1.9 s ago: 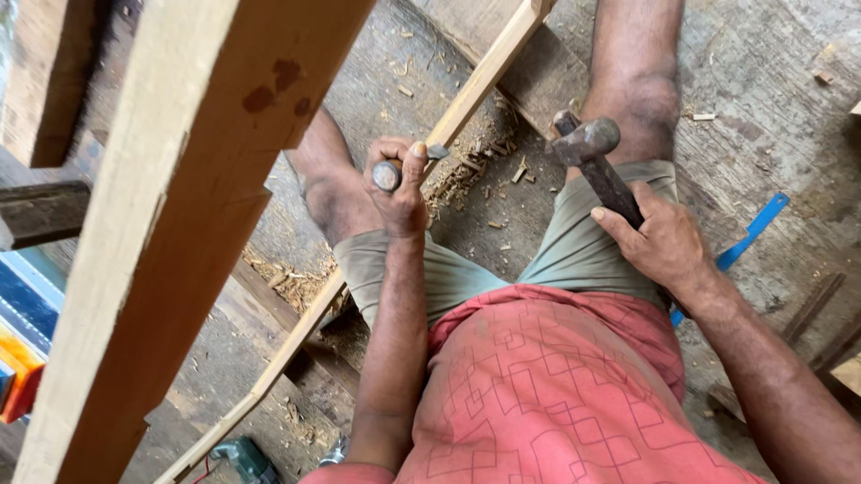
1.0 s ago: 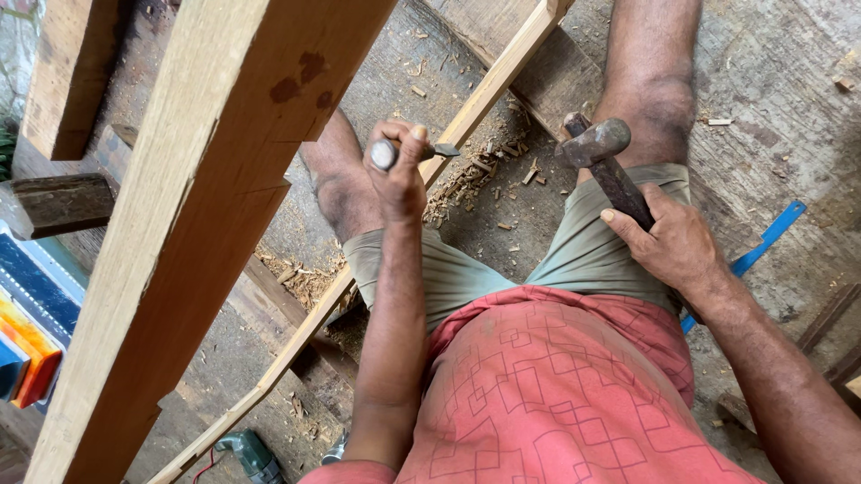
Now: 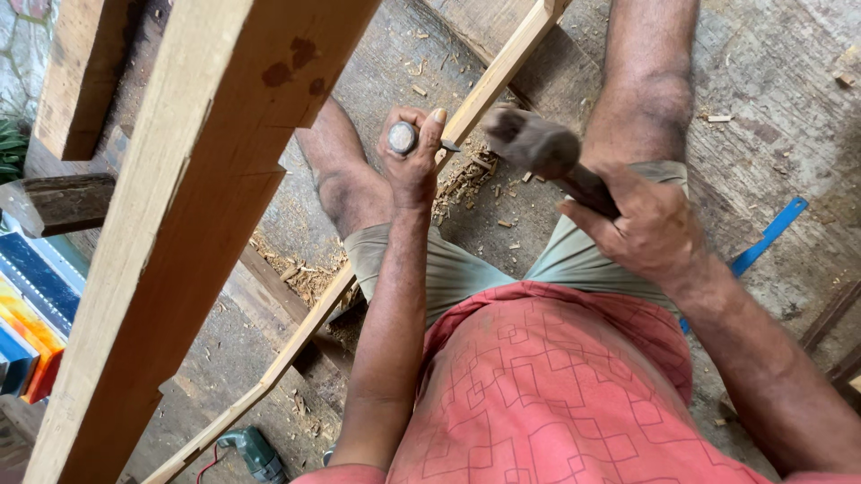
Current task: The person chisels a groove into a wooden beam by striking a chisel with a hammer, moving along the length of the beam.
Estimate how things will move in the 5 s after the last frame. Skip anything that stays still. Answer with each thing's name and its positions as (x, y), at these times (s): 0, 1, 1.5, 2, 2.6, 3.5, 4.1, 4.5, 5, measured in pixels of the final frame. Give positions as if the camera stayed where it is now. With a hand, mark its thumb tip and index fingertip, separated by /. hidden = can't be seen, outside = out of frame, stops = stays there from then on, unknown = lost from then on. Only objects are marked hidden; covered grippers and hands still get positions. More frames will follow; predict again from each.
wood chisel with round handle: (408, 138) (413, 130) (415, 126) (412, 130) (398, 129) (427, 143) (404, 137) (415, 120) (415, 122)
steel hammer with dark wooden handle: (558, 164) (452, 154) (438, 161) (506, 149) (605, 153) (528, 178) (460, 163) (510, 137) (581, 166)
left hand: (437, 118)/(428, 133) (442, 126)/(429, 124) (451, 120)/(436, 122) (448, 117)/(439, 112) (430, 117)/(422, 121) (465, 131)/(452, 132) (443, 120)/(437, 125) (449, 105)/(437, 117) (452, 105)/(441, 119)
right hand: (563, 213)/(591, 185) (485, 177)/(494, 147) (483, 177)/(500, 153) (532, 183)/(556, 169) (601, 199)/(638, 182) (499, 191)/(480, 175) (488, 192)/(496, 164) (516, 194)/(540, 153) (508, 226)/(513, 170)

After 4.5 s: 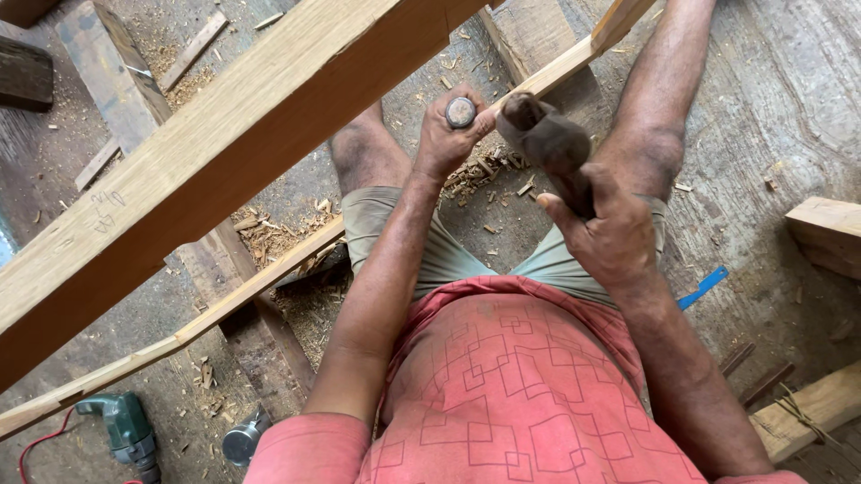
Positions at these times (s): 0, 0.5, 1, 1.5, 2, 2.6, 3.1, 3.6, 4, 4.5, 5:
steel hammer with dark wooden handle: (557, 153) (654, 175) (512, 145) (494, 148) (550, 148) (571, 163) (514, 137) (502, 140) (527, 144) (540, 152) (545, 153)
left hand: (496, 113)/(480, 119) (502, 113)/(485, 122) (495, 116)/(491, 113) (484, 120)/(484, 127) (494, 106)/(482, 111) (496, 106)/(481, 114) (507, 113)/(495, 105) (497, 122)/(487, 108) (499, 102)/(490, 103) (492, 94)/(489, 100) (502, 101)/(489, 106)
right hand: (541, 203)/(576, 175) (565, 210)/(589, 165) (516, 180)/(543, 151) (510, 186)/(530, 167) (542, 195)/(572, 163) (549, 195)/(579, 174) (520, 178)/(545, 147) (508, 178)/(529, 150) (522, 188)/(551, 156) (536, 195)/(564, 165) (536, 197)/(566, 167)

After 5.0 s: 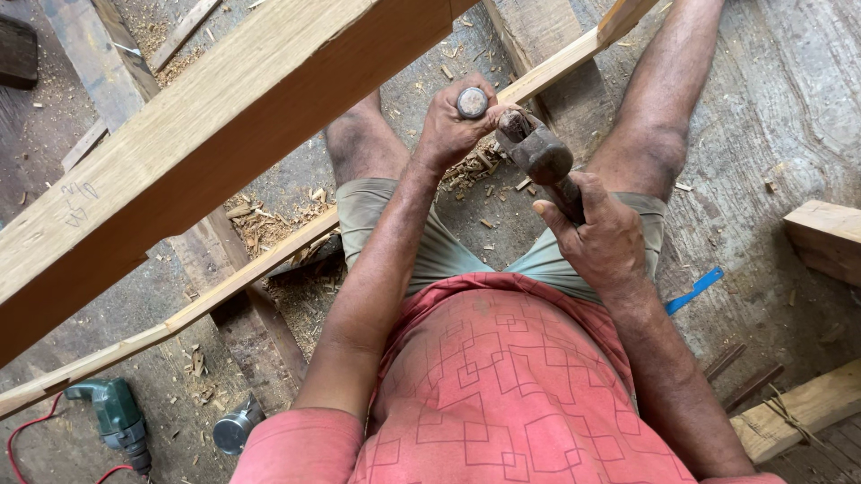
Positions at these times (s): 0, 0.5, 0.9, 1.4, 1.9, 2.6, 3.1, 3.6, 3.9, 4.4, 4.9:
steel hammer with dark wooden handle: (548, 164) (550, 163) (549, 163) (550, 154) (513, 115) (546, 111) (505, 123) (539, 121) (543, 122) (554, 114) (559, 114)
left hand: (506, 105)/(492, 109) (510, 108)/(493, 109) (510, 110)/(494, 111) (504, 96)/(489, 97) (504, 105)/(493, 97) (503, 106)/(488, 106) (505, 111)/(496, 88) (504, 108)/(495, 90) (500, 101)/(486, 101) stops
right hand: (535, 208)/(568, 179) (538, 206)/(575, 176) (540, 207)/(573, 176) (536, 206)/(575, 178) (510, 167)/(543, 134) (517, 171)/(565, 126) (509, 168)/(538, 136) (524, 175)/(561, 137) (527, 177)/(566, 139) (533, 172)/(579, 132) (537, 169)/(584, 127)

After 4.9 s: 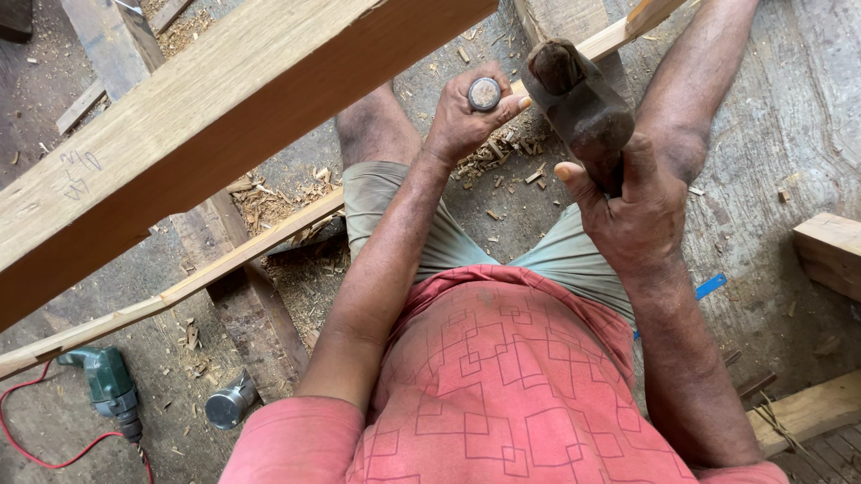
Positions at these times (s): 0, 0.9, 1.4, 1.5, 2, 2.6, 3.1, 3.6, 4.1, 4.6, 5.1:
steel hammer with dark wooden handle: (585, 118) (588, 117) (531, 115) (547, 109) (574, 93) (605, 116) (566, 132) (581, 150) (573, 137) (528, 136) (573, 142)
left hand: (526, 101)/(505, 103) (522, 105)/(502, 106) (519, 109)/(510, 102) (518, 108)/(511, 93) (514, 88)/(496, 95) (518, 102)/(501, 107) (517, 110)/(503, 108) (520, 117)/(502, 108) (517, 97)/(497, 99) (525, 128)/(512, 120) (519, 109)/(502, 112)
right hand: (557, 174)/(610, 134) (556, 172)/(611, 132) (527, 170)/(565, 138) (531, 168)/(571, 136) (546, 165)/(597, 139) (550, 169)/(591, 143) (529, 172)/(577, 139) (528, 165)/(570, 134) (545, 196)/(589, 168) (536, 177)/(568, 150) (554, 192)/(598, 164)

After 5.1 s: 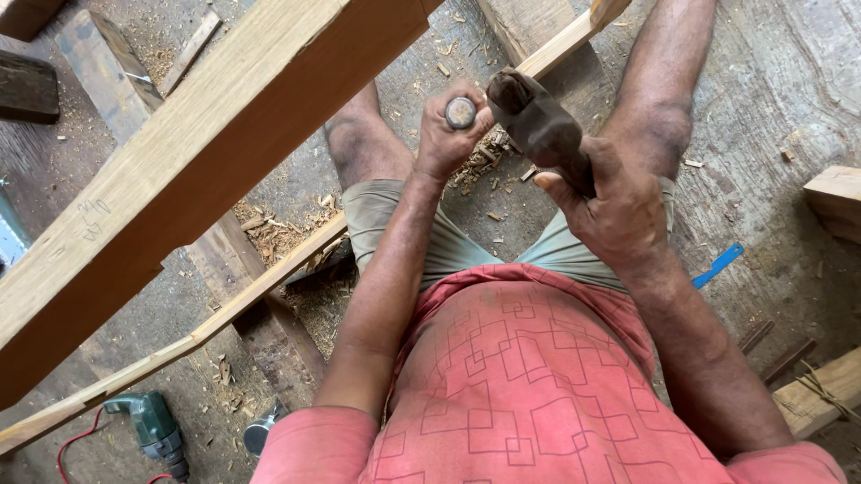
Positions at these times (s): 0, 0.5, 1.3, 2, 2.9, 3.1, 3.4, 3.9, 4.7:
wood chisel with round handle: (460, 113) (462, 117) (466, 124) (452, 101) (474, 119) (455, 103) (515, 144) stops
steel hammer with dark wooden handle: (545, 132) (504, 128) (535, 132) (644, 172) (644, 182) (643, 177) (648, 178) (675, 204) (729, 316)
left hand: (496, 108)/(480, 114) (501, 120)/(496, 117) (499, 125)/(492, 118) (487, 91)/(470, 96) (511, 117)/(502, 117) (493, 101)/(485, 102) (553, 145)/(527, 144) (560, 166)/(539, 163) (558, 154)/(539, 145)
right hand: (536, 183)/(573, 148) (519, 174)/(545, 145) (540, 180)/(565, 155) (617, 206)/(622, 207) (616, 210)/(626, 209) (617, 210)/(627, 208) (620, 208)/(629, 207) (646, 214)/(658, 208) (721, 209)/(710, 193)

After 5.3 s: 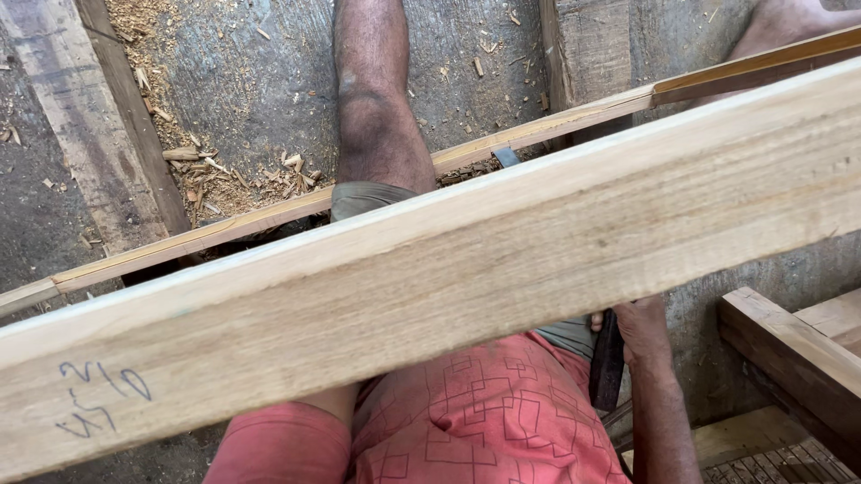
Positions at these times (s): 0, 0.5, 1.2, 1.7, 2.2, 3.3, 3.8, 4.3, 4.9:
wood chisel with round handle: (507, 159) (514, 147) (525, 128) (522, 133) (536, 108) (523, 124) (500, 133) (477, 114) (475, 115)
steel hammer with dark wooden handle: (609, 347) (633, 292) (594, 178) (587, 176) (622, 215) (748, 279) (599, 190) (593, 209) (608, 210)
left hand: (545, 181)/(532, 158) (549, 171)/(536, 143) (555, 154)/(555, 122) (547, 158)/(544, 140) (575, 141)/(546, 124) (560, 151)/(532, 137) (532, 152)/(531, 133) (524, 119)/(507, 125) (520, 127)/(499, 126)
right hand: (605, 285)/(603, 289) (608, 283)/(621, 280) (567, 226)/(617, 203) (564, 224)/(606, 203) (583, 258)/(623, 238) (632, 292)/(660, 265) (567, 241)/(615, 219) (565, 252)/(599, 234) (573, 258)/(616, 240)

